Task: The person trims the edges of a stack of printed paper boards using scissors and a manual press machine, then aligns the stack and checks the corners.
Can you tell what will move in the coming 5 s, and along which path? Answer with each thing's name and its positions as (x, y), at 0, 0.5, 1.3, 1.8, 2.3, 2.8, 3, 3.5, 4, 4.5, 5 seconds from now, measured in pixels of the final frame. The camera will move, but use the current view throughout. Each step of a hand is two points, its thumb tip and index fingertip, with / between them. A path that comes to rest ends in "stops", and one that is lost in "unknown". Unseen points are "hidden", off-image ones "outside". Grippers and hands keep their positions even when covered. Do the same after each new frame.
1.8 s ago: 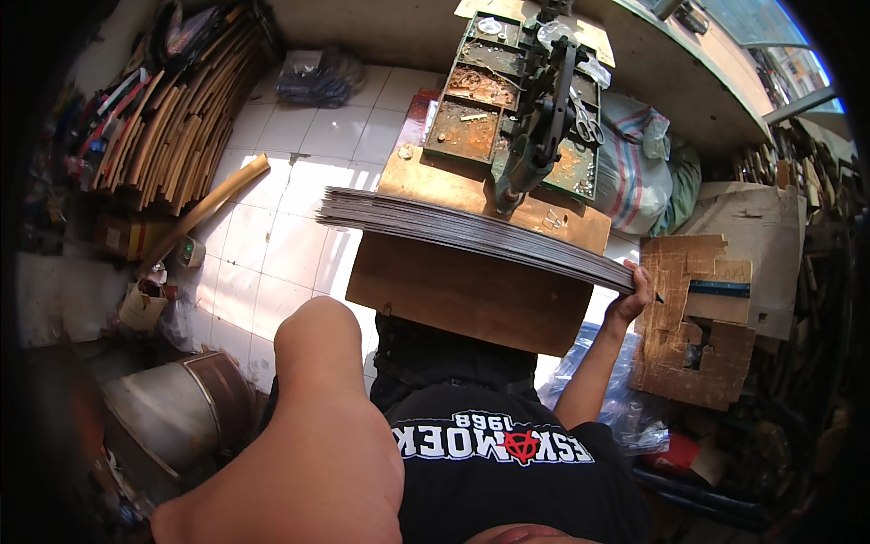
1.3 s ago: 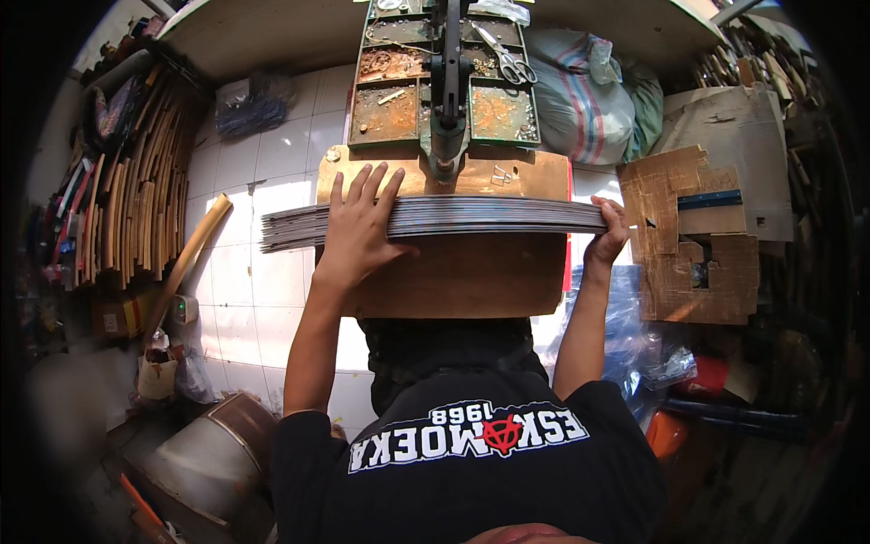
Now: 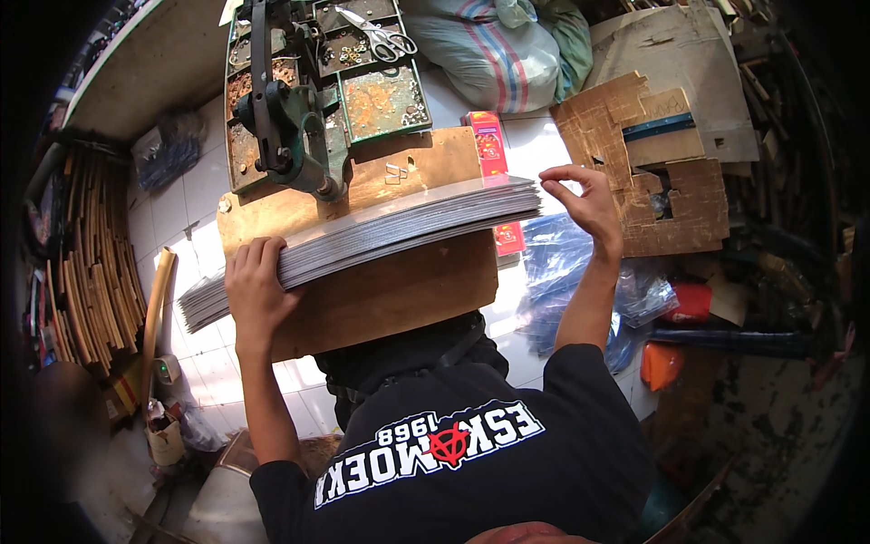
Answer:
stack of long red printed paper boards: (363, 234) (361, 235) (361, 236) (361, 236) (362, 236) (361, 236) (361, 236) (358, 237) (337, 241) (333, 244) (328, 248)
left hand: (296, 284)/(281, 248) (294, 284)/(280, 248) (294, 282)/(280, 247) (296, 281)/(280, 247) (295, 283)/(280, 248) (295, 281)/(280, 247) (298, 279)/(281, 246) (295, 278)/(282, 246) (296, 277)/(286, 244) (257, 304)/(221, 266) (199, 317)/(183, 285)
right hand: (545, 184)/(541, 176) (548, 191)/(545, 184) (559, 201)/(547, 196) (555, 203)/(543, 198) (557, 207)/(545, 200) (555, 211)/(549, 203) (553, 212)/(549, 204) (544, 209)/(547, 206) (542, 192)/(531, 158) (530, 180)/(529, 169) (529, 180)/(531, 164)

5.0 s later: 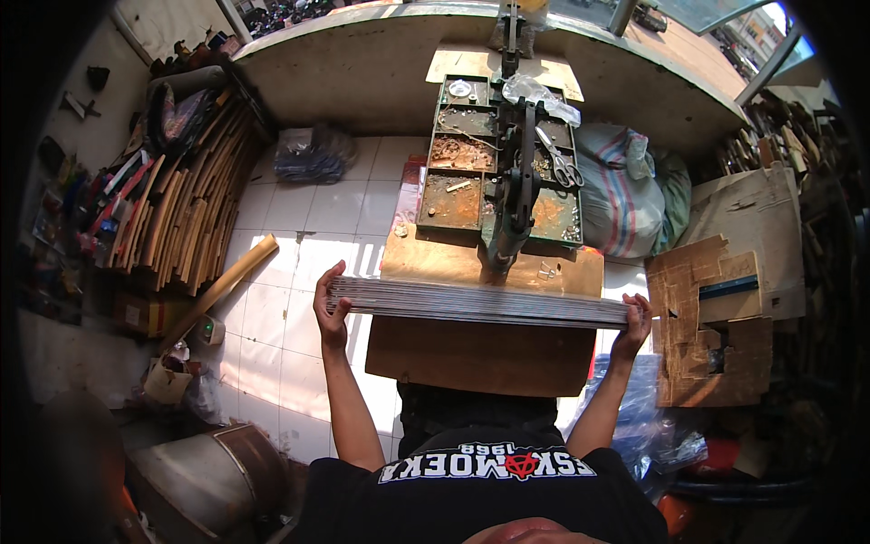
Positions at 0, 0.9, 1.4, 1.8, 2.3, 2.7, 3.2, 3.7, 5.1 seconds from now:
left hand: (349, 299)/(338, 267) (348, 288)/(342, 262) (347, 289)/(341, 264) (348, 290)/(347, 265) (349, 295)/(349, 254) (348, 296)/(353, 255) (337, 289)/(351, 263) (333, 298)/(345, 261) (337, 285)/(345, 263)
right hand: (633, 308)/(636, 296) (631, 314)/(634, 293) (627, 316)/(633, 295) (638, 315)/(632, 296) (656, 312)/(629, 288) (658, 313)/(632, 283) (663, 314)/(631, 289) (663, 314)/(625, 294) (639, 303)/(627, 293)

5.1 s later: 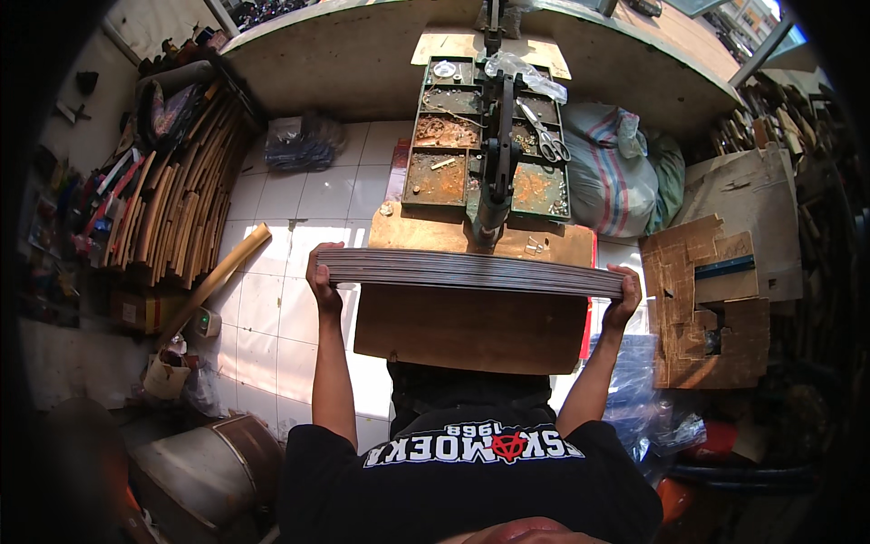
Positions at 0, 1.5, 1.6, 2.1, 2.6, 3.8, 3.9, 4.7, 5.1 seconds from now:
right hand: (630, 278)/(618, 268) (637, 279)/(617, 275) (637, 279)/(617, 275) (638, 279)/(616, 277) (638, 278)/(616, 276) (639, 280)/(618, 275) (640, 281)/(618, 275) (642, 282)/(620, 274) (647, 289)/(618, 275)

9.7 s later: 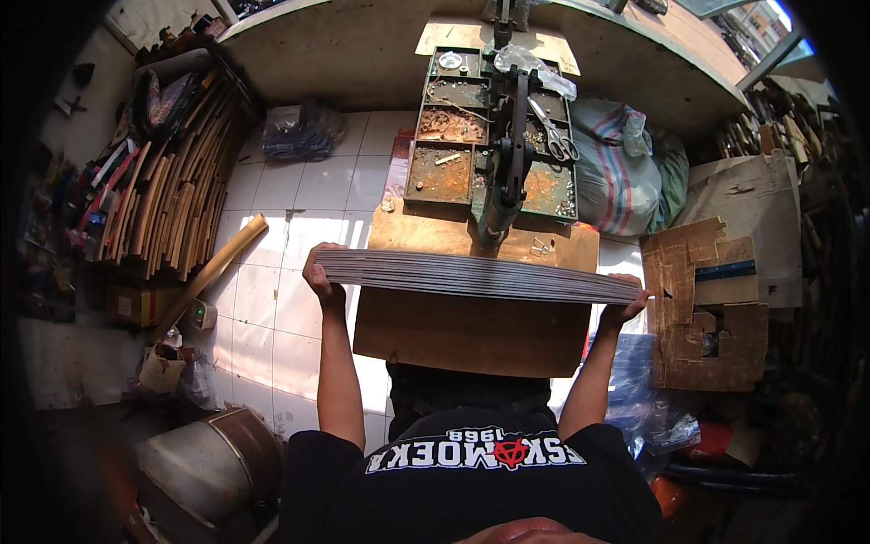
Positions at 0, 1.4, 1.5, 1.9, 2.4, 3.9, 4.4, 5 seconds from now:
stack of long red printed paper boards: (478, 276) (477, 276) (477, 274) (481, 272) (480, 264) (458, 360) stops
left hand: (312, 265)/(334, 249) (315, 264)/(333, 247) (315, 262)/(333, 245) (313, 260)/(331, 244) (315, 253)/(334, 231) (314, 294)/(326, 332) (321, 294)/(335, 332) (317, 288)/(333, 327)
right hand: (649, 293)/(621, 277) (650, 293)/(622, 277) (650, 293)/(623, 277) (649, 288)/(623, 273) (647, 281)/(625, 267) (628, 320)/(610, 328) (618, 319)/(601, 329) (622, 315)/(597, 328)

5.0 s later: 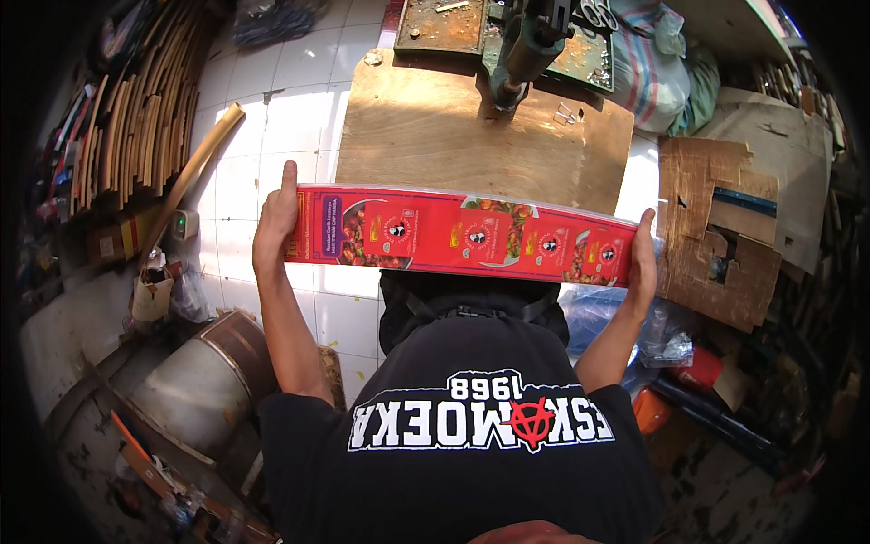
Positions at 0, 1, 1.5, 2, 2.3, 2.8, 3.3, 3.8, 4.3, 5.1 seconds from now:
stack of long red printed paper boards: (462, 234) (466, 229) (461, 225) (463, 231) (459, 226) (460, 234) (480, 235) (467, 226) stops
left hand: (287, 164)/(310, 208) (294, 150)/(285, 173) (636, 442)/(637, 452) (679, 492)/(695, 481) outside (652, 528)/(683, 518) (513, 190)/(528, 142) (524, 222)/(553, 178) (501, 221)/(526, 166) (292, 212)/(280, 207)
right hand: (651, 213)/(619, 222) (648, 216)/(620, 225) (658, 184)/(655, 184) (536, 169)/(544, 156) (479, 220)/(481, 203) (488, 214)/(480, 197) (595, 200)/(592, 184) (605, 291)/(498, 279) (659, 225)/(605, 180) (626, 251)/(630, 249)

